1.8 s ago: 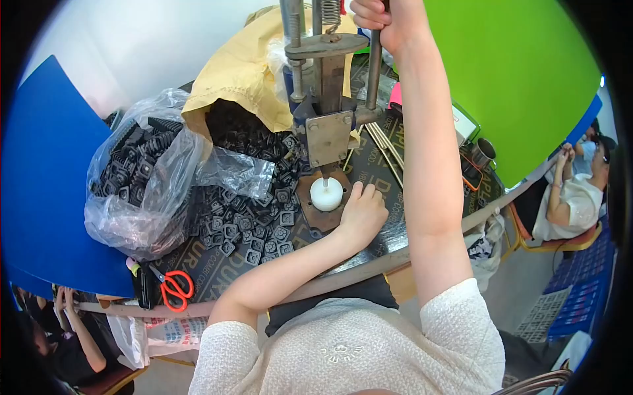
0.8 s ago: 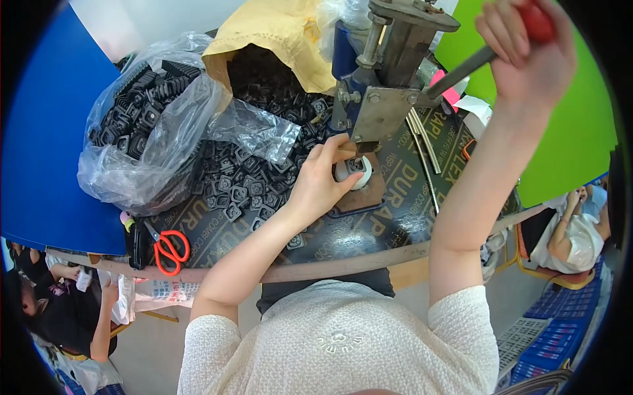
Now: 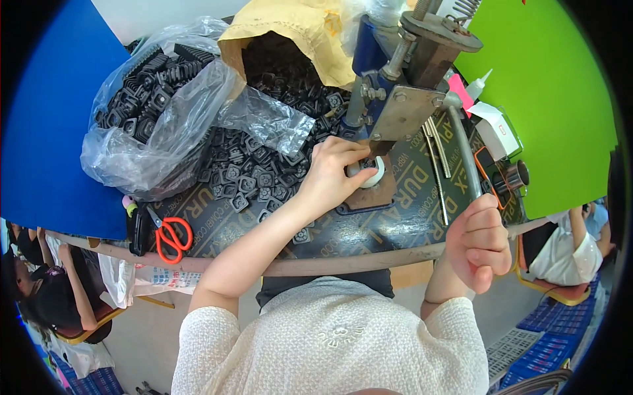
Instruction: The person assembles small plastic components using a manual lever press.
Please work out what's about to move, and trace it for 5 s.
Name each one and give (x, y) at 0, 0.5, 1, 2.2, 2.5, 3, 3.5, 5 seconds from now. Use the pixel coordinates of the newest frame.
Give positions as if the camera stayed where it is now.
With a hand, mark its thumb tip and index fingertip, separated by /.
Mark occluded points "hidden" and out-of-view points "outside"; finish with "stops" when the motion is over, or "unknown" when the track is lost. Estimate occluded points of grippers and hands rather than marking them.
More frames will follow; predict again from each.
metal press lever with red knob: (468, 163) (506, 18) (503, 10) (510, 91) (485, 160) (458, 171) (472, 59) (409, 49)
black square plastic piece: hidden hidden hidden (366, 166) (370, 166) (368, 169) (337, 164) hidden
left hand: (370, 175)/(366, 154) (283, 117)/(273, 97) (171, 77)/(145, 56) (366, 179)/(362, 156) (371, 178)/(367, 155) (373, 180)/(365, 158) (345, 166)/(340, 145) (182, 96)/(169, 82)
right hand: (479, 275)/(469, 257) outside unknown

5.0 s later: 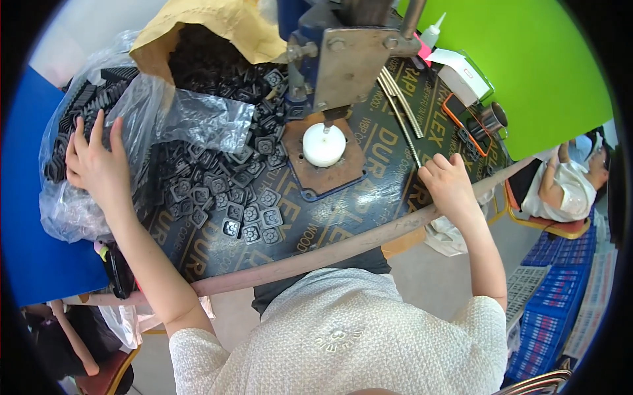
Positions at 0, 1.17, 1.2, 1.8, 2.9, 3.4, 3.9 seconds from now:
left hand: (113, 124)/(98, 114) (422, 180)/(425, 174) (422, 180)/(425, 174) (422, 180)/(423, 175) (277, 225)/(272, 194) (280, 228)/(277, 198) (294, 199)/(280, 185)
right hand: (429, 182)/(429, 180) (429, 185)/(447, 177) (429, 185)/(445, 179) (433, 184)/(435, 182) (325, 144)/(325, 123) (324, 149)/(332, 136) (326, 141)/(331, 128)

